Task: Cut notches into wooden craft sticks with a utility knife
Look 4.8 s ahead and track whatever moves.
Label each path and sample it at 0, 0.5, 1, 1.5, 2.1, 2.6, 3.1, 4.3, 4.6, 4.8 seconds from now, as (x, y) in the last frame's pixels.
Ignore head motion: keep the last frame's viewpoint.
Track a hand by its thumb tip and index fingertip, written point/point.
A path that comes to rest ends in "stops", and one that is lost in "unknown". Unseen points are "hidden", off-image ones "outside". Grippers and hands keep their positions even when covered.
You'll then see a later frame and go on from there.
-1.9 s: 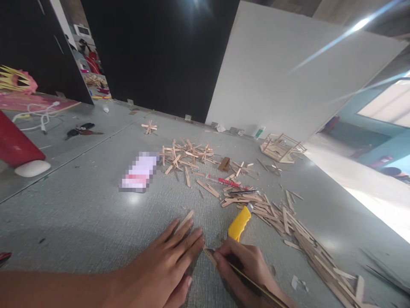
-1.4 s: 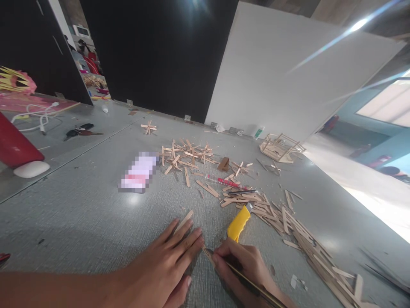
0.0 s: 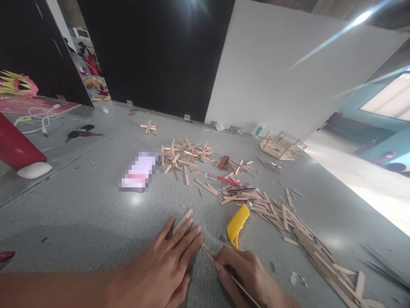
slim metal utility knife: (238, 284) (245, 280) (245, 280) (245, 280) (246, 280) (245, 279) (245, 280) (243, 282) (248, 284) (248, 286)
right hand: (217, 265)/(223, 282) (216, 255)/(222, 270) (215, 253)/(219, 267) (214, 253)/(219, 267) (216, 252)/(221, 267) (215, 253)/(218, 266) (216, 250)/(222, 266) (212, 257)/(218, 268) (213, 250)/(226, 270) (214, 250)/(225, 272)

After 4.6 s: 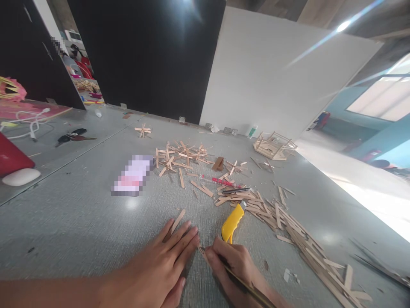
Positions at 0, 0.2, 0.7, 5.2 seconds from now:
notched wooden craft stick: (202, 252) (202, 251) (202, 252) (191, 282)
left hand: (181, 275)/(201, 242) (181, 275)/(200, 242) (193, 281)/(199, 241) (187, 266)/(168, 286)

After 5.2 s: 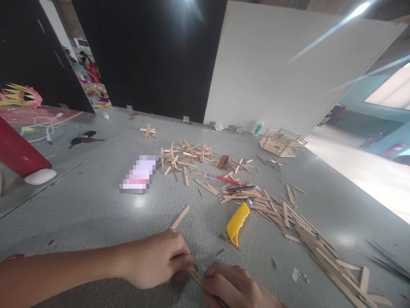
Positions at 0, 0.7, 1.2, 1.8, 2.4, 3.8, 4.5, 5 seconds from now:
slim metal utility knife: hidden hidden (221, 301) (221, 301) (220, 302) (226, 294) (235, 292) (225, 294)
notched wooden craft stick: (196, 276) (196, 274) (196, 274) (196, 274) (195, 274) (197, 271) stops

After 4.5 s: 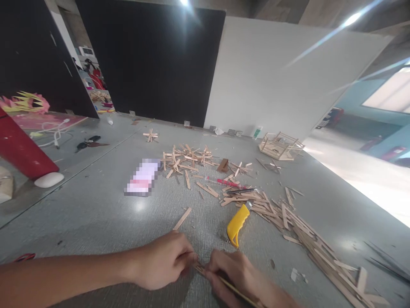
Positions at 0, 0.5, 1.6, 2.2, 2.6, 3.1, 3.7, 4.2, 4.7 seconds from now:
slim metal utility knife: (236, 291) (226, 293) hidden (212, 256) (209, 259) (210, 258) (221, 248) hidden hidden
notched wooden craft stick: (199, 269) (200, 268) (208, 243) (210, 249) (206, 242) (206, 240) (205, 239) (203, 255) (200, 255)
left hand: (188, 262)/(176, 274) (196, 259)/(180, 276) (186, 257)/(200, 255) (193, 273)/(202, 257) (190, 271)/(203, 254) (194, 279)/(206, 259) (186, 246)/(197, 247) (196, 247)/(179, 257) (200, 246)/(179, 265)
right hand: (210, 281)/(214, 289) (211, 288)/(211, 301) (220, 252)/(214, 256) (217, 257)/(216, 274) (209, 268)/(218, 281) (209, 271)/(217, 281) (223, 251)/(210, 239) (224, 259)/(215, 255) (228, 267)/(211, 251)

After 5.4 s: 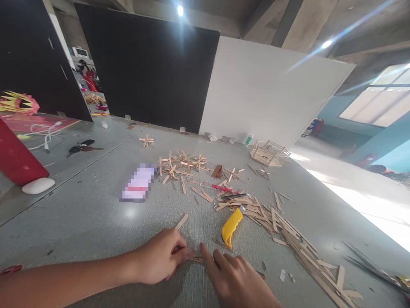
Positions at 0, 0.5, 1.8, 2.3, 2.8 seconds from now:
slim metal utility knife: hidden (248, 264) (206, 265) (204, 262) (203, 260)
left hand: (200, 251)/(176, 271) (197, 254)/(174, 266) (183, 266)/(185, 262) unknown
right hand: (220, 268)/(201, 248) (200, 267)/(201, 273) (216, 267)/(204, 237) unknown

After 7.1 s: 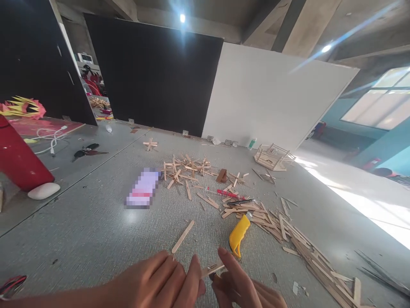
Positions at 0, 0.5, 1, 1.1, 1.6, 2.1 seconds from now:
notched wooden craft stick: (212, 269) (205, 263) (194, 263) (195, 257) (193, 247) (185, 238)
left hand: (187, 280)/(202, 273) (192, 263)/(186, 283) (191, 235)/(177, 256) (192, 231)/(176, 251) (190, 228)/(174, 244) (176, 234)/(173, 243)

